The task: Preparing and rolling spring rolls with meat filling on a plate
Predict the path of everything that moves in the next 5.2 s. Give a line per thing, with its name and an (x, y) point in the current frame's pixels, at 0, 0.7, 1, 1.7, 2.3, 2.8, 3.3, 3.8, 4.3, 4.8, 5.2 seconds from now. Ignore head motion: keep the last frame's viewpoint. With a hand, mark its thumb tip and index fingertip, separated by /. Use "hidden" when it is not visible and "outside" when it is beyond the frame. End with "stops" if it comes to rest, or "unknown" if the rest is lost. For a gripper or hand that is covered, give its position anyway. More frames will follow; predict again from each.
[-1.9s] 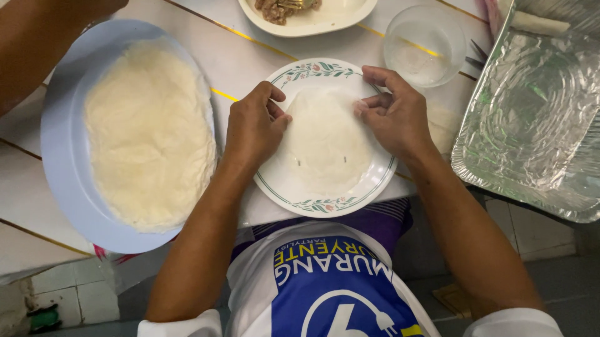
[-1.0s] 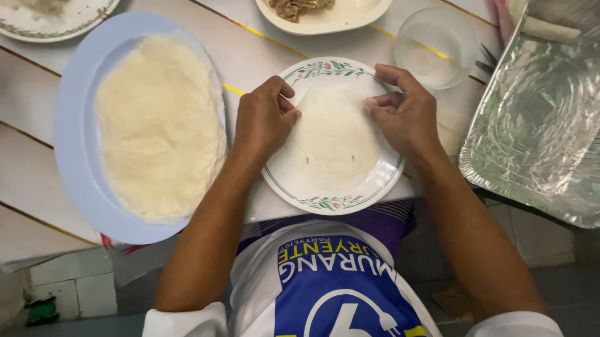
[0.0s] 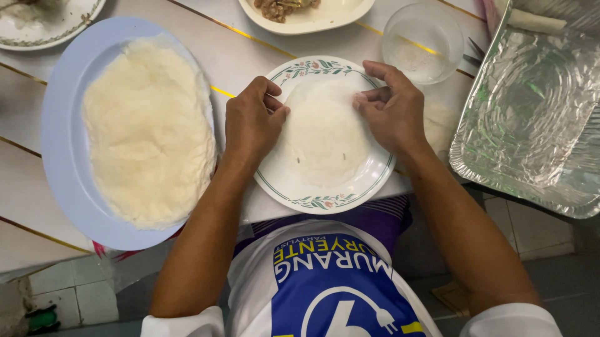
gold fork: (300, 2) (300, 2) (300, 2) (300, 2) (300, 2) (300, 2) (300, 2) outside outside outside outside
left hand: (283, 112)/(277, 98) (283, 111)/(277, 98) (282, 111)/(278, 97) (282, 112)/(277, 97) (284, 113)/(277, 95) (276, 126)/(269, 119) (308, 179)/(301, 170) (301, 178)/(295, 168) (301, 175)/(292, 163) stops
right hand: (356, 99)/(364, 65) (357, 100)/(365, 68) (357, 100)/(365, 66) (357, 101)/(365, 66) (355, 103)/(366, 67) (379, 93)/(392, 66) (359, 87)/(364, 66) outside outside outside outside

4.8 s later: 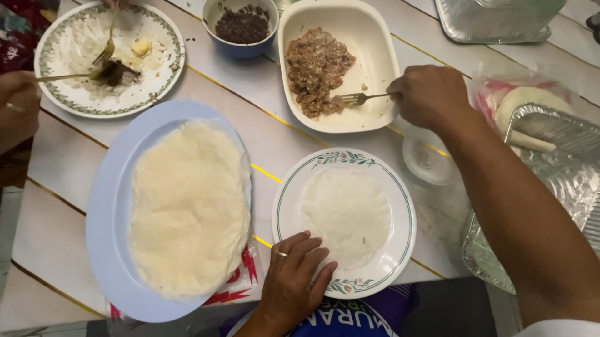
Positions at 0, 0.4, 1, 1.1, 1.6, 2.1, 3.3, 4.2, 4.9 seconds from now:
gold fork: (377, 95) (362, 109) (357, 100) (358, 100) (361, 114) (373, 101) (388, 233) (381, 102) (350, 115)
first lump of meat filling: hidden hidden hidden hidden hidden (339, 96) hidden (346, 243) (346, 243)
left hand: (334, 263)/(326, 251) (332, 263)/(327, 254) (332, 263)/(326, 253) (333, 263)/(328, 253) (334, 263)/(329, 254) (333, 263)/(328, 252) (346, 247)/(342, 246) (349, 267)/(348, 250) (346, 265)/(343, 247)
right hand: (401, 94)/(396, 103) (377, 108)/(365, 108) (373, 100)/(365, 98) (374, 99)/(366, 97) (374, 115)/(366, 114) (386, 110)/(381, 103) (410, 237)/(403, 230) (398, 107)/(390, 102) (368, 120)/(363, 130)

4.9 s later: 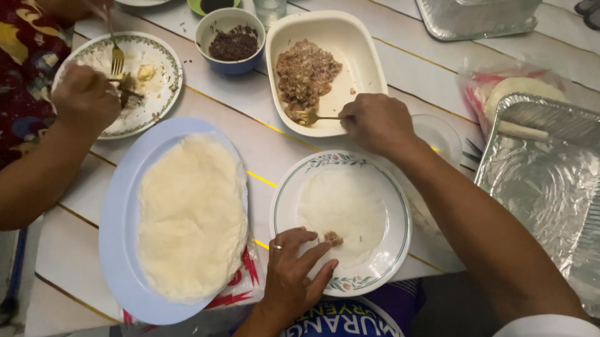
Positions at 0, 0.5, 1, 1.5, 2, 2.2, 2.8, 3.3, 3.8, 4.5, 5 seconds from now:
gold fork: (333, 118) (348, 113) (349, 106) (346, 109) (346, 118) (347, 118) (363, 117) (398, 208) (402, 239) (413, 240) (416, 190)
second lump of meat filling: hidden hidden hidden hidden hidden hidden (325, 116) (360, 211) (362, 239) (357, 247) (355, 247)
left hand: (334, 260)/(330, 243) (333, 259)/(328, 244) (331, 258)/(327, 243) (333, 257)/(327, 244) (331, 258)/(327, 243) (331, 258)/(327, 243) (329, 258)/(325, 241) (324, 245)/(319, 227) (364, 249)/(365, 238) (359, 250)/(352, 247) (362, 257)/(351, 249)
right hand: (350, 121)/(347, 131) (357, 117)/(356, 117) (362, 106)/(356, 113) (359, 108)/(358, 113) (357, 119)/(350, 118) (356, 118)/(354, 119) (375, 120)/(374, 121) (417, 210)/(408, 207) (413, 239)/(409, 232) (425, 239)/(423, 232) (433, 195)/(434, 192)

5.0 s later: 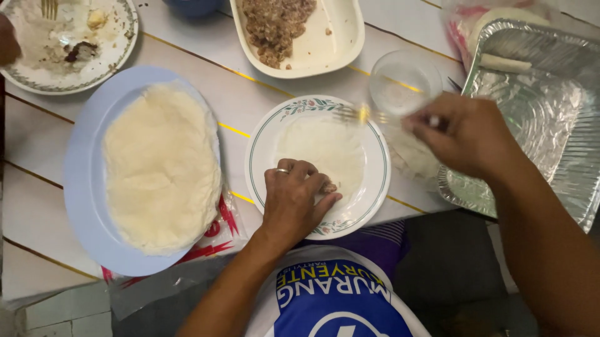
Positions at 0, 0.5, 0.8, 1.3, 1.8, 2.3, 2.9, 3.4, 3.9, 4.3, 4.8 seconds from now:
gold fork: (386, 118) (326, 2) (313, 26) (353, 41) stops
second lump of meat filling: (330, 188) (323, 183) (323, 183) (323, 183) (318, 185) (313, 187) (312, 188) (315, 188) stops
left hand: (338, 197)/(326, 189) (315, 201)/(305, 183) (303, 201)/(289, 177) (300, 200)/(291, 177) (292, 198)/(294, 184) (293, 199)/(294, 186) (294, 200)/(294, 186) (295, 200)/(297, 190) stops
right hand: (406, 126)/(408, 125) (359, 18)/(342, 4) (338, 36)/(320, 28) (315, 199)/(319, 169) (304, 188)/(303, 182) (313, 192)/(311, 181) (309, 190)/(309, 182) (305, 191)/(305, 185) (322, 192)/(319, 180) (329, 189)/(322, 183) (325, 185)/(320, 180)

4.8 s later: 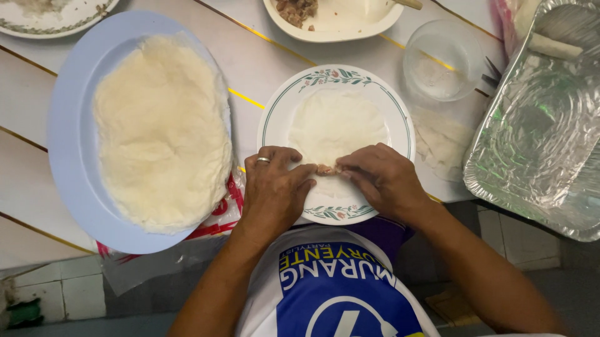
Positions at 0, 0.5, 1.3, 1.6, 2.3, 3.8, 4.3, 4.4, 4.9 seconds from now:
right hand: (345, 170)/(339, 165) (348, 168)/(340, 160) (346, 176)/(341, 169) (348, 173)/(343, 168) (349, 168)/(338, 162) (360, 113)/(353, 104) (313, 23)/outside (318, 54)/(310, 27) (341, 185)/(336, 167)

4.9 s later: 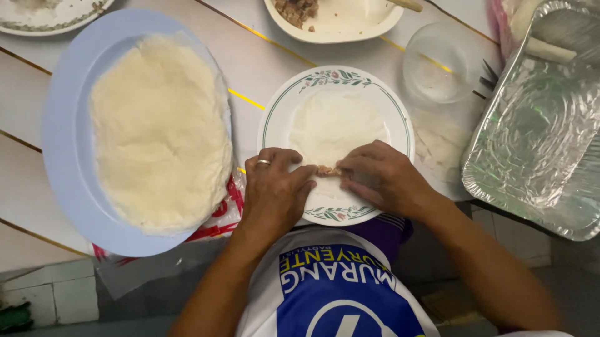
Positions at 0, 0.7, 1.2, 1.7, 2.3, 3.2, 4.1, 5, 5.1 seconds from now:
right hand: (344, 185)/(339, 167) (337, 177)/(336, 171) (328, 179)/(327, 166) (332, 181)/(332, 161) (347, 180)/(344, 163) (348, 176)/(346, 169) (351, 181)/(349, 168) (349, 179)/(349, 167) (355, 181)/(355, 155)

